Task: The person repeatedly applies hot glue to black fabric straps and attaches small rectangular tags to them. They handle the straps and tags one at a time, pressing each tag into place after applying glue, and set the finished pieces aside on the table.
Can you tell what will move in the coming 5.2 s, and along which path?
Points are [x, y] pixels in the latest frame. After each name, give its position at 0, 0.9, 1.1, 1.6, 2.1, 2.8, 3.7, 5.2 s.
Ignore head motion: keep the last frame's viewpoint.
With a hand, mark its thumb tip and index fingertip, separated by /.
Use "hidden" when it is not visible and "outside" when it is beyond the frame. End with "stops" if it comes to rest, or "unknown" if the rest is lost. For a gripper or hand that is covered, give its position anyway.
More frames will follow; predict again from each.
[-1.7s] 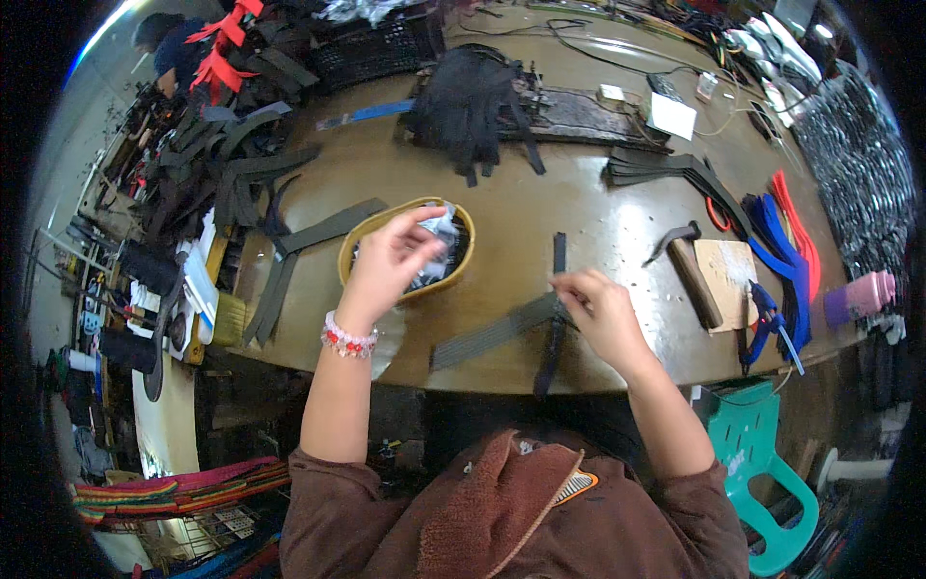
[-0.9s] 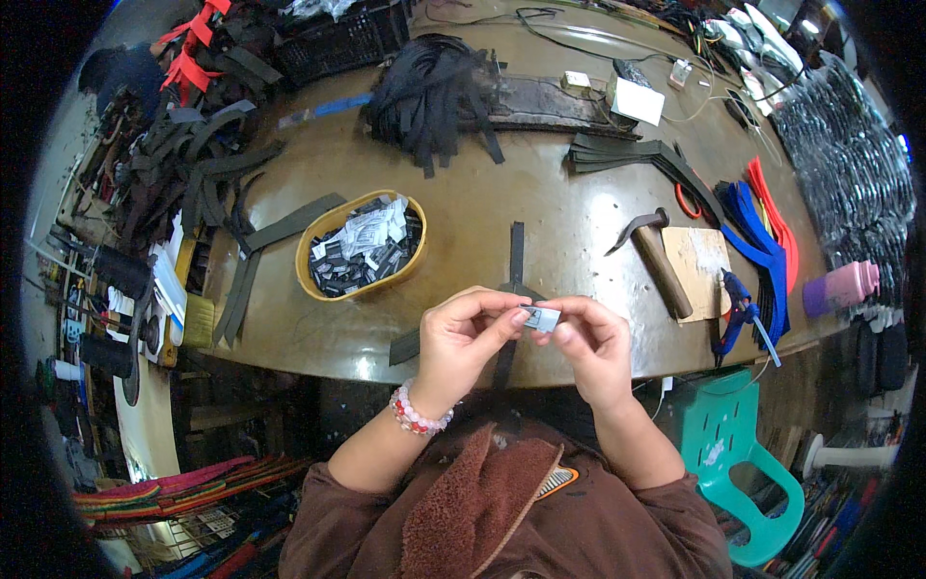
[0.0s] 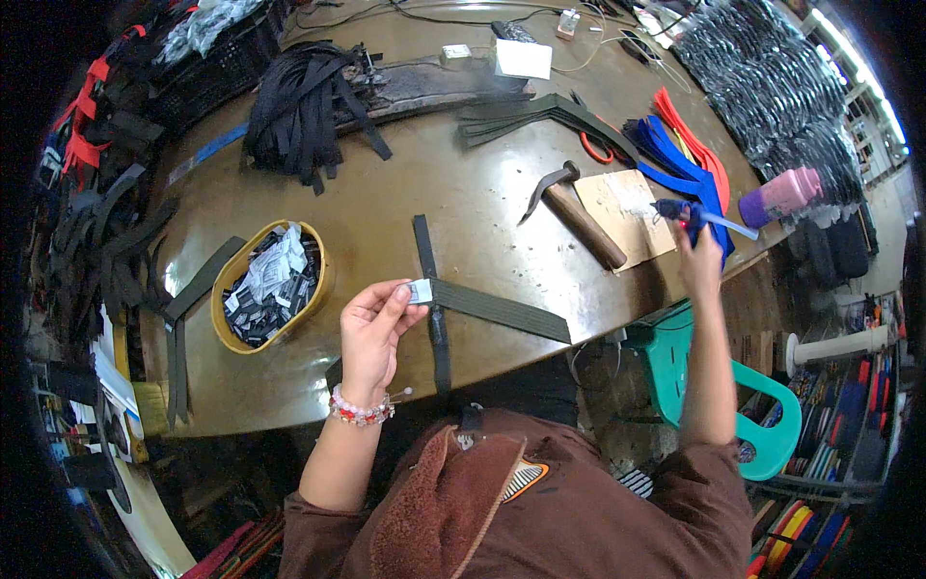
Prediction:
blue hot glue gun: [687, 216] [486, 270] [670, 235] stops
wooden-handled hammer: [577, 217] [577, 217] [577, 217] [577, 217] [577, 217] [577, 217] [471, 340] [542, 175]
olive V-shaped strap: [449, 295] [449, 295] [449, 295] [449, 295] [449, 295] [443, 296] [405, 339] hidden
narrow black strap: [434, 305] [434, 305] [434, 305] [434, 305] [434, 305] [425, 267] [441, 271] hidden
white and black rectangular tag: [420, 291] [407, 294] [418, 301] [476, 331] [431, 292] [431, 291] [431, 321] hidden
left hand: [397, 291]/[404, 284] [388, 299]/[395, 291] [404, 301]/[409, 296] [463, 332]/[465, 330] [422, 295]/[411, 297] [419, 328]/[430, 305] [412, 341]/[405, 328] [418, 187]/[433, 198]
right hand: [667, 234]/[684, 225] [512, 279]/[527, 261] [648, 236]/[659, 237] [474, 343]/[480, 337] [462, 303]/[448, 288] [451, 262]/[446, 255] [510, 362]/[490, 326] [503, 417]/[482, 405]

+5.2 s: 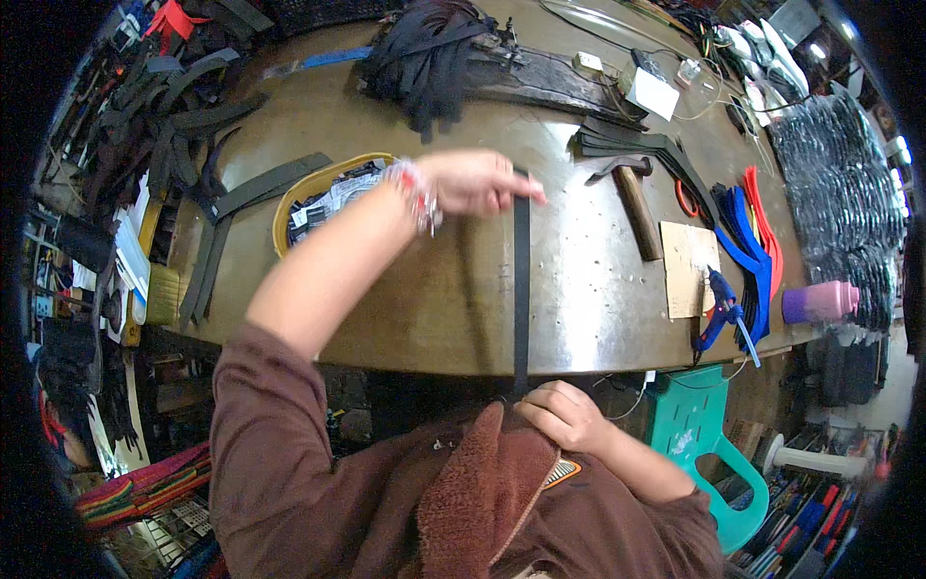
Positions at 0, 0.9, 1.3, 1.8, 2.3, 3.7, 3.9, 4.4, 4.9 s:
blue hot glue gun: [723, 304] [723, 304] [729, 259] [570, 257] [732, 307] [733, 308] [733, 308] [745, 285] [571, 277]
narrow black strap: [521, 282] [512, 250] stops
left hand: [532, 174]/[539, 189] [509, 295]/[511, 227] [512, 295]/[512, 228] [522, 298]/[510, 208] [514, 298]/[502, 204] [488, 257]/[478, 251] [493, 270]/[502, 253] [486, 276]/[506, 255] [496, 270]/[500, 240]
right hand: [533, 416]/[520, 399] [638, 328]/[669, 319] [708, 281]/[725, 275] [558, 277]/[581, 263] [719, 300]/[731, 303] [524, 266]/[525, 249] [532, 273]/[533, 252] [735, 294]/[744, 304] [562, 301]/[581, 280]

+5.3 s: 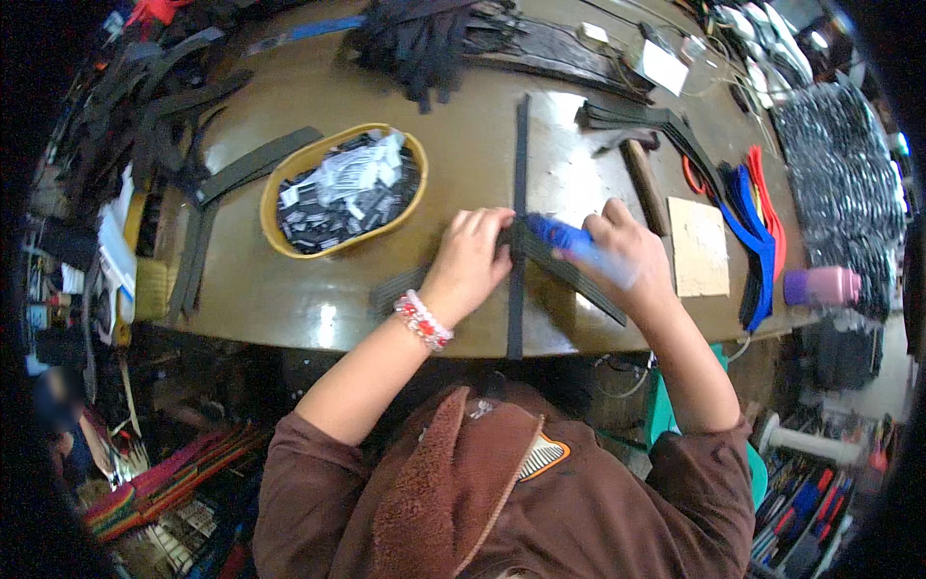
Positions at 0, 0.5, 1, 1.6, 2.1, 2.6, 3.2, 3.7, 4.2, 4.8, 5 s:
blue hot glue gun: [563, 239] [739, 283] stops
wooden-handled hammer: [642, 181] [642, 181] [642, 181] [642, 181] [642, 181] [642, 181] [642, 181] [642, 181] [642, 162] [570, 318] [656, 236]
narrow black strap: [519, 227] [519, 227] [519, 227] [519, 227] [519, 227] [519, 227] [520, 195] [518, 193] [581, 237] [581, 237] [545, 275]
olive V-shaped strap: [521, 236] [521, 236] [521, 236] [521, 236] [521, 236] [521, 236] [521, 236] [521, 236] [521, 236] [521, 236] [545, 366]
small dark tag: hidden hidden hidden [408, 199] [503, 238] [506, 238] [504, 242] [524, 259] [543, 277] [543, 277] [512, 329]
white and black rectangular tag: hidden hidden hidden [457, 220] [452, 183] stops
left hand: [503, 249]/[507, 216] [297, 186]/[296, 177] [295, 181]/[294, 174] [404, 193]/[408, 183] [503, 233]/[495, 210] [517, 306]/[504, 267] [476, 272]/[502, 255] [483, 279]/[504, 258] [544, 365]/[560, 312] [537, 369]/[557, 312] [531, 365]/[549, 344]
right hand: [574, 252]/[591, 232] [713, 304]/[741, 310] [611, 287]/[621, 273] [462, 217]/[467, 206] [559, 237]/[565, 219] [557, 254]/[561, 234] [517, 223]/[526, 224] [525, 223]/[527, 219] [654, 188]/[662, 159] [583, 350]/[586, 307] [646, 278]/[659, 240]

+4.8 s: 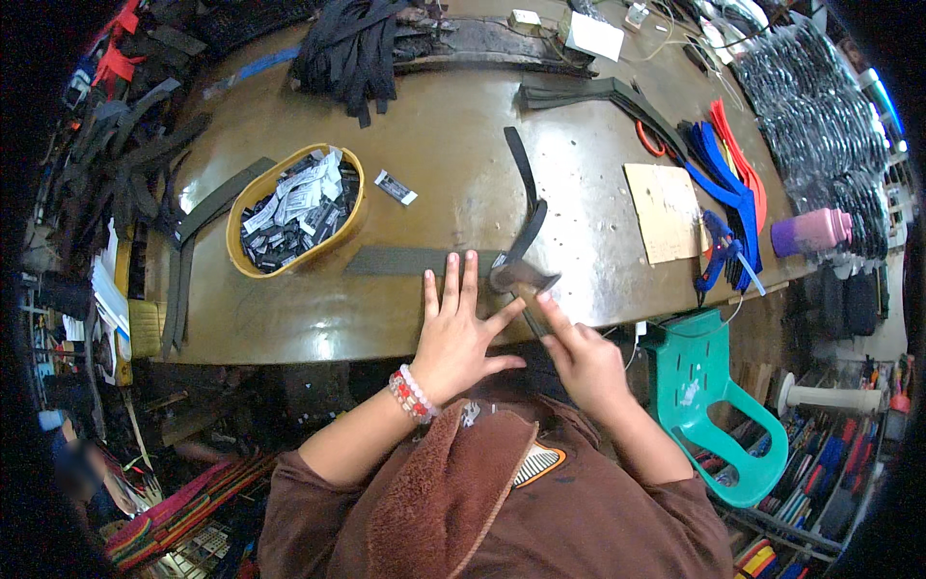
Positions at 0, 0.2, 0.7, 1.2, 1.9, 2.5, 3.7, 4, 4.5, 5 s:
blue hot glue gun: [722, 245] [722, 245] [722, 245] [722, 245] [722, 245] [722, 245] [722, 245] [736, 220] [535, 242] [594, 218]
wooden-handled hammer: [532, 301] [614, 205] [624, 201] stops
narrow black strap: [532, 214] [501, 262] [432, 184] [462, 197] [469, 233] [471, 245] stops
olive V-shaped strap: [486, 263] [520, 356] [460, 204] [482, 236] [479, 244] [473, 240] stops
small dark tag: [498, 262] [472, 320] hidden hidden hidden hidden hidden hidden hidden hidden
white and black rectangular tag: [395, 188] [395, 188] [395, 188] [395, 188] [395, 188] hidden [450, 247] [437, 249] [450, 225] [437, 233]
left hand: [513, 358]/[523, 298] [504, 355]/[519, 331] [447, 255]/[446, 254] [467, 228]/[457, 206] [457, 270]/[464, 263] [413, 195]/[419, 175] [436, 247]/[438, 241] [421, 247]/[424, 243] [432, 232]/[438, 228] [421, 237]/[427, 232]
right hand: [555, 333]/[549, 288] [614, 250]/[618, 209] [526, 189]/[542, 174] [500, 206]/[504, 197] [492, 248]/[481, 225] [501, 243]/[489, 221] [681, 263]/[700, 273] [718, 232]/[732, 237] [530, 270]/[554, 248] [597, 242]/[608, 224]

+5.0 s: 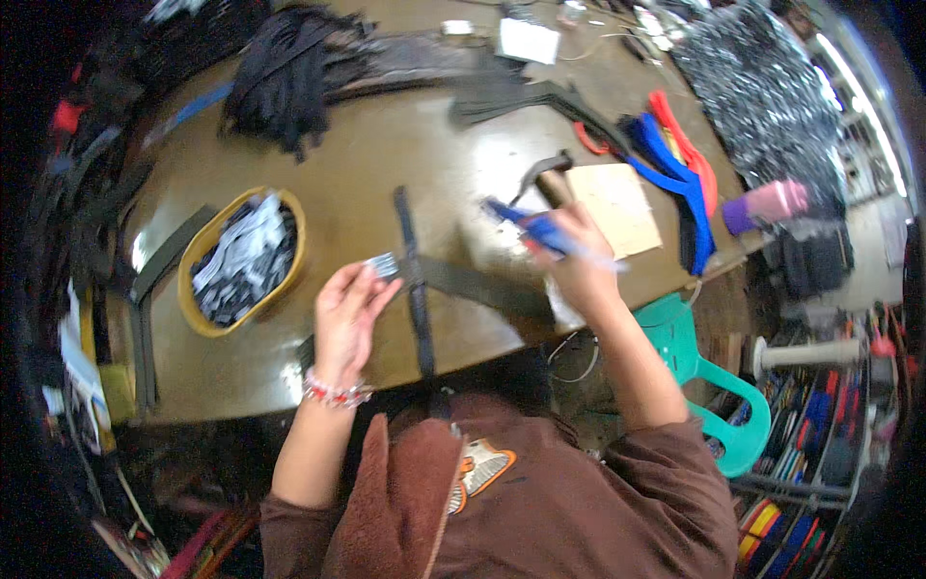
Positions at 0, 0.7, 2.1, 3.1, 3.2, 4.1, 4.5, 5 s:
blue hot glue gun: [538, 230] [656, 236] stops
wooden-handled hammer: [556, 188] [556, 188] [556, 188] [514, 305] [484, 323] [550, 187] [537, 174] [537, 174]
narrow black strap: [415, 279] [415, 279] [407, 229] [449, 234] [449, 234] [90, 254] hidden hidden
olive V-shaped strap: [422, 271] [422, 271] [422, 271] [422, 271] [422, 271] [103, 254] hidden hidden
white and black rectangular tag: [382, 266] [444, 307] hidden [466, 303] [418, 299] [96, 263] hidden hidden
left hand: [367, 271]/[372, 265] [431, 310]/[430, 302] [394, 198]/[390, 177] [490, 383]/[484, 319] [489, 383]/[479, 323] [95, 295]/[104, 287] [254, 124]/[257, 128] [363, 172]/[374, 170]
right hand: [544, 252]/[554, 232] [445, 301]/[453, 303] [437, 274]/[410, 250] [520, 344]/[515, 306] [514, 345]/[503, 315] [563, 206]/[571, 203] [534, 214]/[553, 219] [462, 223]/[460, 175]

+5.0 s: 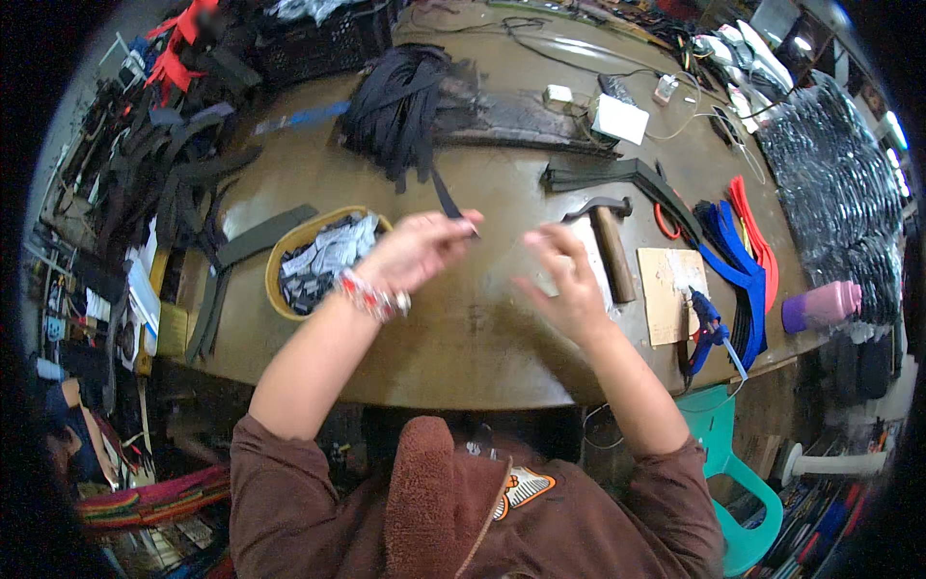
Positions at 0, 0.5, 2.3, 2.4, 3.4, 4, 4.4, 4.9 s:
blue hot glue gun: [709, 324] [709, 324] [655, 273] [690, 279] hidden [717, 330] [717, 330] [737, 310]
narrow black strap: [447, 200] [486, 275] [486, 285] stops
olive V-shaped strap: hidden hidden hidden hidden [647, 153] [488, 295] [501, 305] [495, 297]
left hand: [458, 216]/[467, 217] [478, 168]/[481, 153] [488, 335]/[480, 255] [487, 334]/[480, 255] [464, 279]/[445, 227] [464, 298]/[452, 299] [472, 315]/[490, 297] [462, 307]/[485, 292]
right hand: [536, 281]/[541, 239] [497, 415]/[491, 402] [639, 302]/[649, 288] [672, 290]/[680, 280] [653, 158]/[662, 151] [507, 298]/[507, 283] [542, 312]/[546, 306] [724, 310]/[740, 309]

